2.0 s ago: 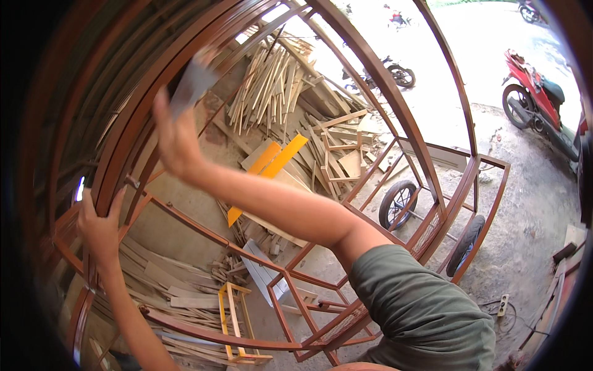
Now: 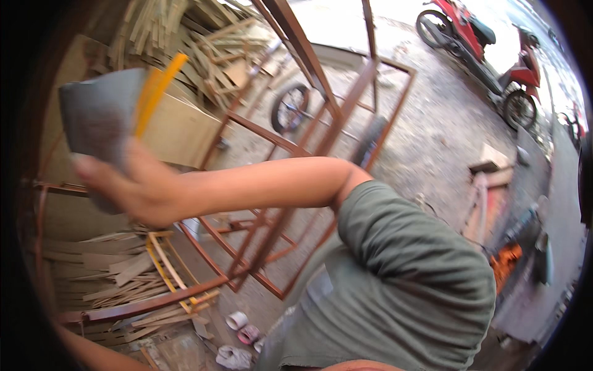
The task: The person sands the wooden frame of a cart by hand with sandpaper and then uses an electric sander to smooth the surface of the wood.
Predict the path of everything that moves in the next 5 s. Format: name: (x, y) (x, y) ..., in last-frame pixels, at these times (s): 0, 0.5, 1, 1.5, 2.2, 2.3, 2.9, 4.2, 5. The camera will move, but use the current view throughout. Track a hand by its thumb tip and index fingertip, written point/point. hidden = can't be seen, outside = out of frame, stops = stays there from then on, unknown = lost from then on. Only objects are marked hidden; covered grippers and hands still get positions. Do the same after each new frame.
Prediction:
grey and beige sandpaper sheet: (102, 125) (451, 160) outside hidden hidden hidden hidden hidden hidden
right hand: (85, 173)/(82, 141) (457, 156)/(449, 148) outside unknown

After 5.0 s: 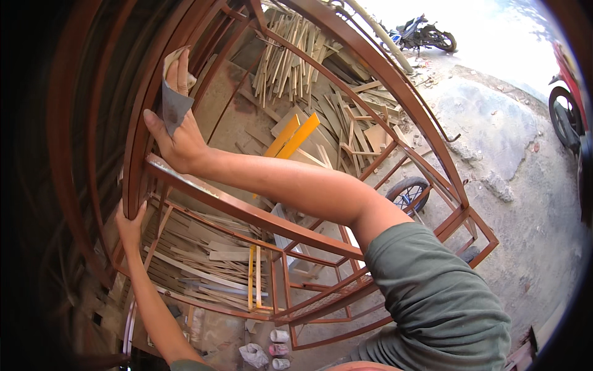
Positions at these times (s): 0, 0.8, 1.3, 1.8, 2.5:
grey and beige sandpaper sheet: (174, 97) (188, 42) (210, 15) (294, 213) (418, 235)
left hand: (142, 202)/(135, 196) (141, 197)/(133, 192) (140, 201)/(131, 197) (139, 209)/(118, 191) (276, 222)/(250, 180)
right hand: (147, 117)/(174, 57) (156, 43)/(219, 18) (164, 34)/(219, 13) (279, 233)/(275, 184) (408, 251)/(409, 228)

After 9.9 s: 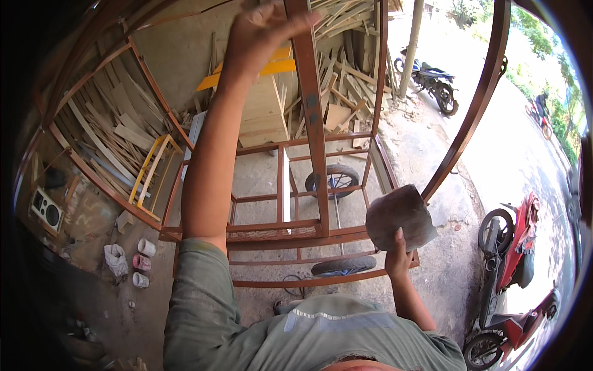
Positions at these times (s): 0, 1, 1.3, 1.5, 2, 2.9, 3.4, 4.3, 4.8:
grey and beige sandpaper sheet: (399, 218) outside outside (274, 71) outside outside outside (316, 193) (307, 199)
left hand: (312, 15)/(305, 10) (313, 136)/(331, 163) (309, 134)/(335, 164) (305, 136)/(327, 162) (304, 133)/(330, 161) (302, 140)/(331, 159) (322, 172)/(317, 154) (281, 160)/(298, 144) (275, 162)/(304, 145)
right hand: (397, 232)/(399, 216) (284, 19)/outside (289, 19)/outside (297, 81)/(297, 35) (292, 13)/outside (294, 2)/outside outside (310, 208)/(319, 187) (310, 222)/(319, 191)

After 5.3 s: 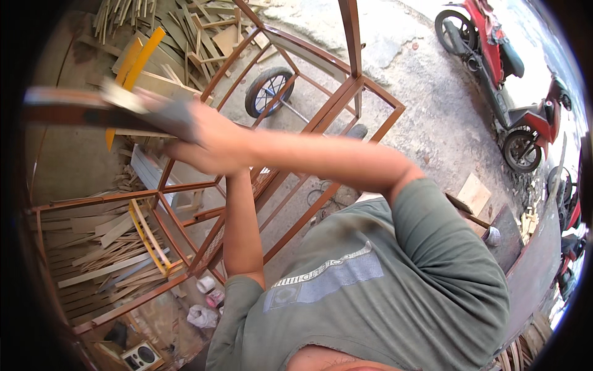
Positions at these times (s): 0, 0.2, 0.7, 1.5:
grey and beige sandpaper sheet: (153, 111) (65, 84) (369, 126) (249, 144)
left hand: (181, 141)/(191, 106) (178, 141)/(188, 108) (261, 141)/(217, 121) (273, 148)/(235, 137)
right hand: (164, 147)/(144, 113) (71, 138)/(67, 100) (360, 142)/(364, 125) (252, 114)/(247, 80)

